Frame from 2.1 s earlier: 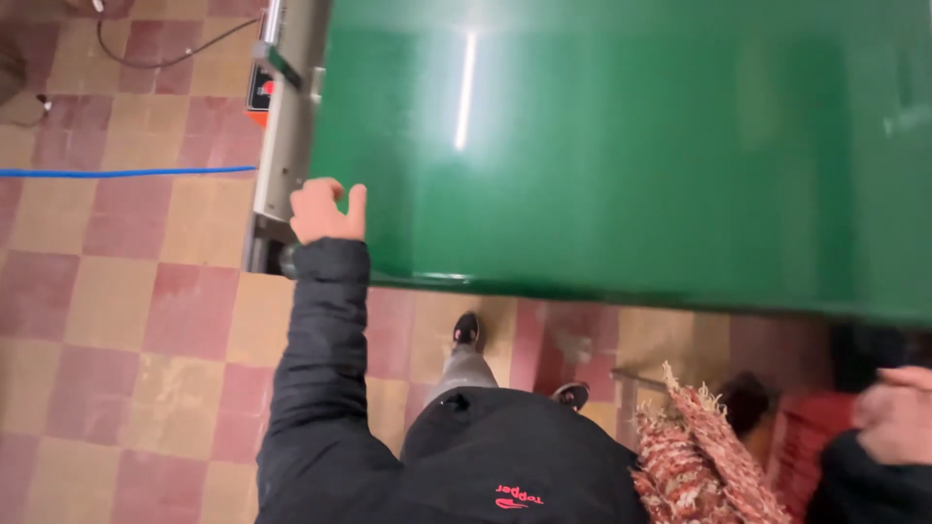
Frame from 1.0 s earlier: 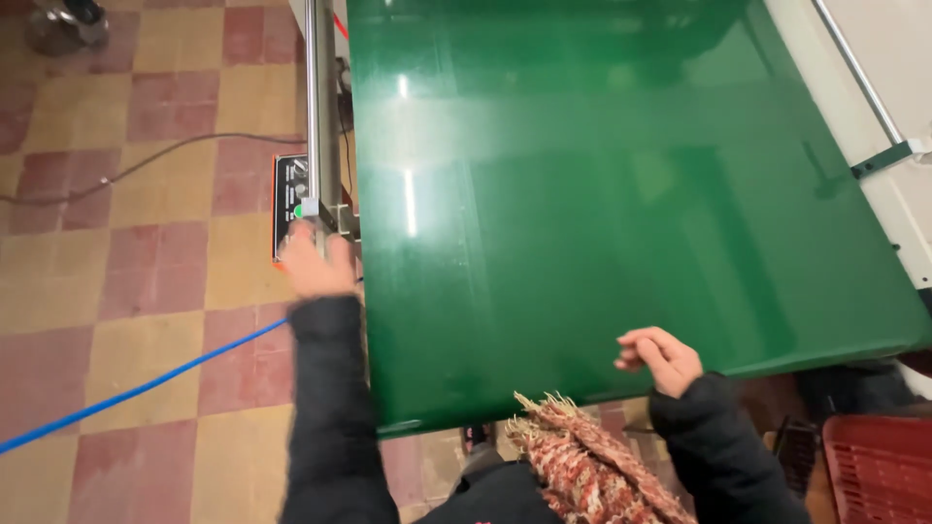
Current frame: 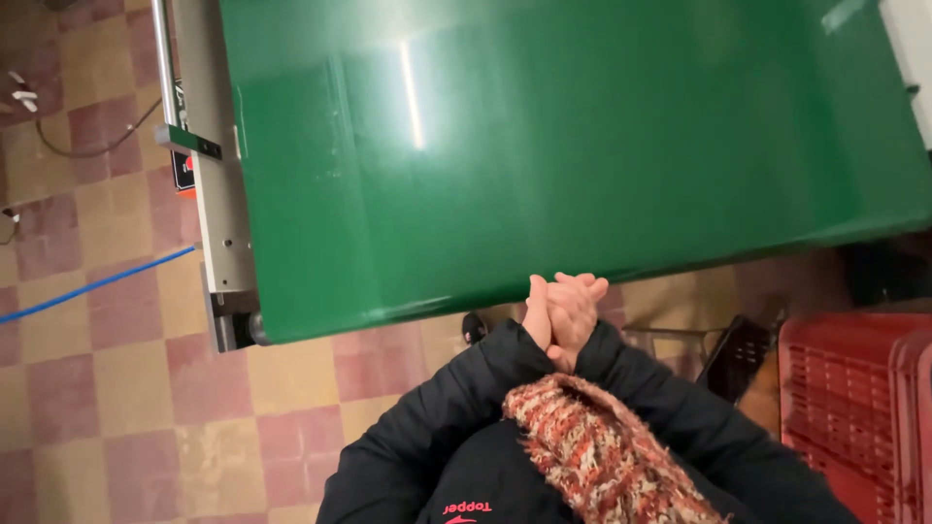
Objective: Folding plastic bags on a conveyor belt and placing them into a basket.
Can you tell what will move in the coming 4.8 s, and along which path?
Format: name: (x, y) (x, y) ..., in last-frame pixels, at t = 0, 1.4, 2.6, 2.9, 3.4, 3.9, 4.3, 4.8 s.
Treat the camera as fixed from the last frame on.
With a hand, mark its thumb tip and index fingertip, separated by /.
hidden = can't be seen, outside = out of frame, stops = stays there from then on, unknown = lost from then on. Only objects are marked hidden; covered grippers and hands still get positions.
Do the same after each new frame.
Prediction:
left hand: (536, 280)/(589, 282) (540, 254)/(561, 287) (598, 338)/(583, 334) (580, 292)/(584, 305) unknown
right hand: (557, 317)/(548, 288) (537, 247)/(524, 251) (557, 275)/(518, 302) (600, 268)/(540, 278) (621, 253)/(591, 268) (639, 264)/(610, 278) (693, 284)/(664, 290) (694, 285)/(672, 288)

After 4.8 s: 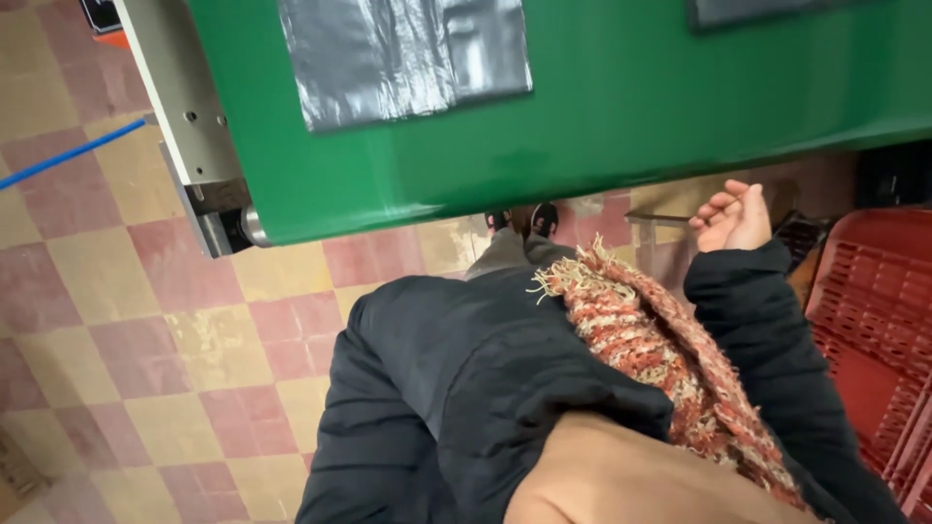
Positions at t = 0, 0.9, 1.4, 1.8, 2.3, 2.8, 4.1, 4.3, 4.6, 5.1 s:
dark gray plastic bag: (772, 12) (779, 65) outside outside outside outside (695, 28) (689, 27) outside outside
dark gray plastic bag: (408, 55) (408, 55) (408, 55) (408, 55) (408, 55) (408, 55) (408, 55) (408, 55) (364, 63) (381, 73)
right hand: (760, 186)/(730, 187) (913, 117)/outside outside outside outside outside (696, 68)/(729, 54) (678, 89)/(729, 49) (523, 195)/(500, 166) (543, 189)/(538, 174)

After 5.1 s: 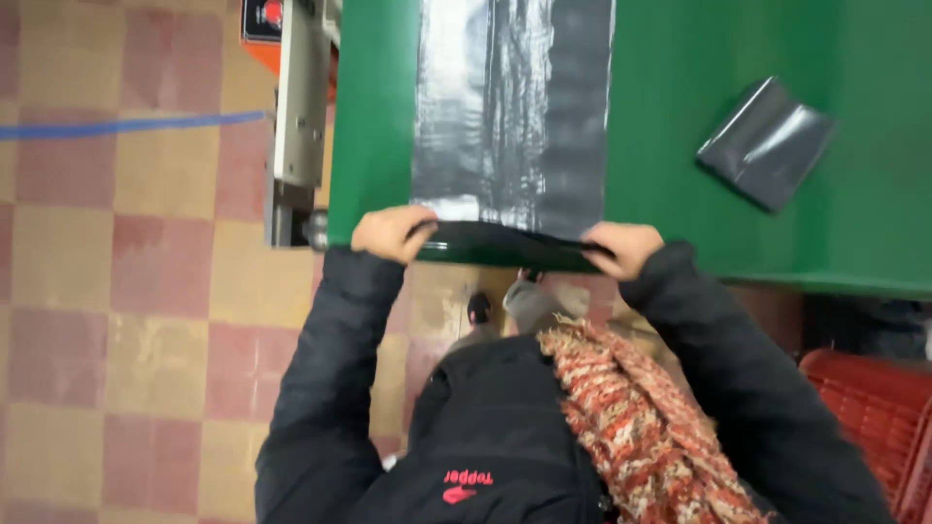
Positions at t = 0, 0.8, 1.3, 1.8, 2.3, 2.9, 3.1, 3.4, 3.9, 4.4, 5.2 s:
dark gray plastic bag: (510, 124) (546, 70) (528, 90) (541, 106) (597, 153) (830, 145) (800, 146) (785, 155) outside outside outside
left hand: (432, 221)/(432, 212) outside (381, 28)/(447, 29) (472, 159)/(469, 152) (570, 117)/(545, 126) (775, 128)/(756, 111) (758, 134)/(743, 115) (738, 145)/(717, 121) outside (765, 269)/(778, 257) (731, 212)/(705, 215)
right hand: (592, 259)/(590, 244) outside (611, 117)/(608, 101) (562, 171)/(561, 130) (613, 182)/(604, 184) (830, 165)/(884, 156) (808, 162)/(869, 149) (793, 170)/(850, 158) outside (910, 454)/(915, 460) (829, 214)/(817, 214)

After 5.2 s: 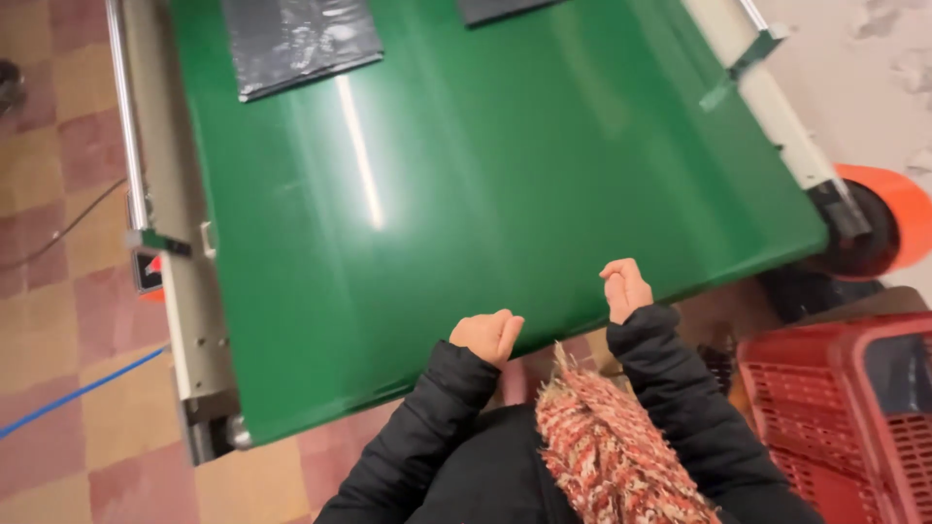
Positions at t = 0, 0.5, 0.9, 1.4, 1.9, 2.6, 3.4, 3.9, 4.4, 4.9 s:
dark gray plastic bag: (507, 9) (507, 9) (608, 189) (602, 211) (548, 187) (564, 203) (565, 210) (558, 230) (542, 200) (542, 200)
dark gray plastic bag: (301, 39) (301, 39) (301, 39) (301, 39) (301, 39) (301, 39) (301, 39) (301, 39) (367, 260) (386, 203)
left hand: (519, 320)/(506, 329) (554, 342)/(541, 326) (590, 316)/(600, 293) (589, 337)/(578, 329) (457, 173)/(449, 178) (439, 231)/(488, 225) (535, 270)/(530, 276) (513, 243)/(489, 243) (407, 385)/(381, 356) (342, 334)/(339, 314)
right hand: (617, 274)/(611, 277) (673, 275)/(694, 262) (706, 255)/(752, 250) (748, 295)/(742, 279) (593, 107)/(611, 94) (640, 227)/(632, 220) (568, 295)/(557, 279) (585, 259)/(589, 262) (492, 342)/(465, 332) (466, 237)/(469, 229)

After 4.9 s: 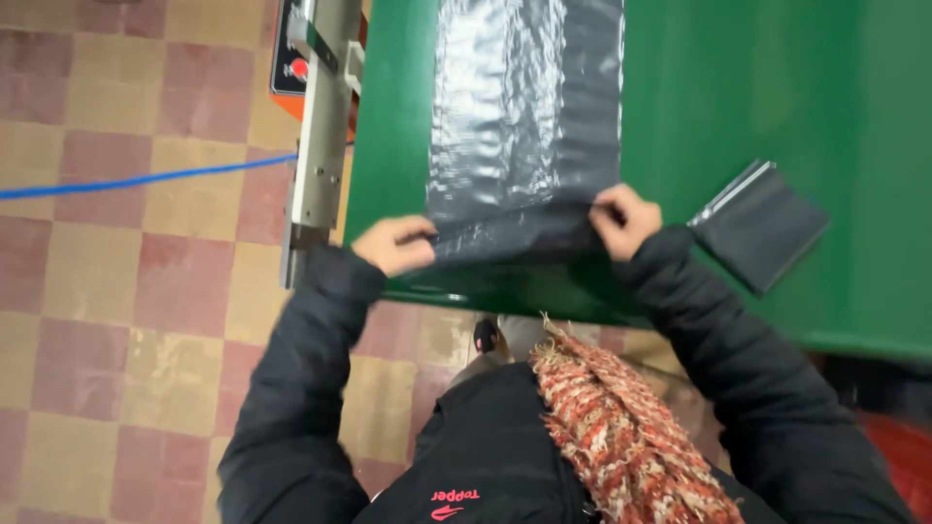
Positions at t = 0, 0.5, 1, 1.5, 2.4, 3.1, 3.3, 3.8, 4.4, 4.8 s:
dark gray plastic bag: (524, 138) (523, 132) (508, 143) (509, 144) (522, 196) (754, 273) (754, 270) (737, 269) outside outside
left hand: (428, 244)/(430, 223) (444, 77)/(425, 73) (407, 81)/(461, 96) (485, 129)/(472, 90) (485, 194)/(481, 210) (704, 252)/(692, 242) (717, 248)/(708, 228) (714, 260)/(710, 241) (815, 463)/(846, 449) (785, 447)/(812, 434)
right hand: (592, 209)/(598, 203) (596, 34)/(606, 22) (588, 111)/(587, 97) (505, 165)/(515, 114) (536, 235)/(531, 220) (753, 275)/(809, 273) (767, 268)/(822, 263) (752, 289)/(824, 266) outside outside

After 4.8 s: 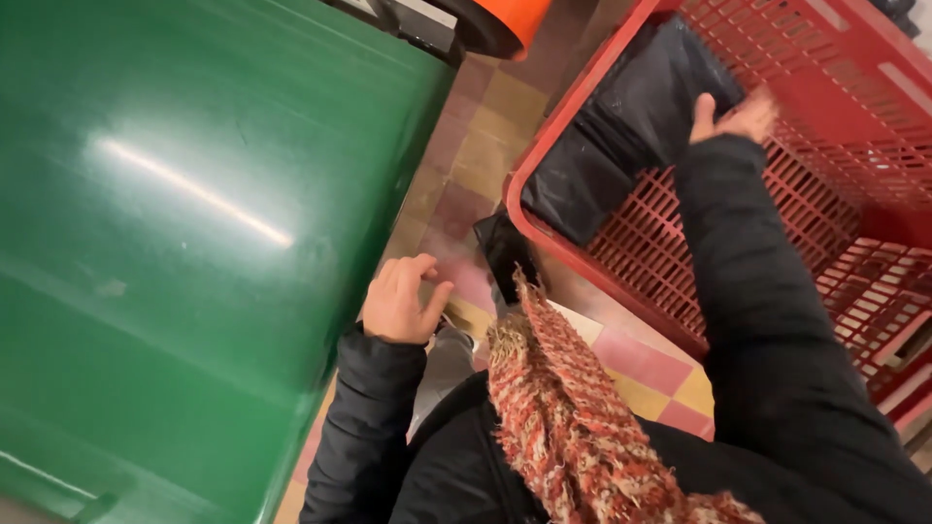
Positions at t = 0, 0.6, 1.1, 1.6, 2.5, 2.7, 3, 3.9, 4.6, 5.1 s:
dark gray plastic bag: (667, 95) (614, 85) (537, 231) stops
dark gray plastic bag: hidden hidden hidden outside (95, 259) (61, 250) outside (134, 242) (138, 331) (155, 337)
left hand: (446, 286)/(431, 262) (416, 321)/(403, 307) (329, 375)/(345, 386) (340, 401)/(325, 416) (322, 315)/(260, 298) (321, 310)/(244, 302) (267, 353)/(253, 355) outside (90, 340)/(135, 282) (212, 267)/(148, 262)
right hand: (695, 103)/(745, 92) (604, 98)/(619, 61) outside/(698, 8) (389, 235)/(386, 219) (339, 81)/(355, 3) (334, 75)/(337, 12) (299, 125)/(285, 85) (27, 99)/outside (239, 260)/(212, 271) (181, 325)/(112, 285)

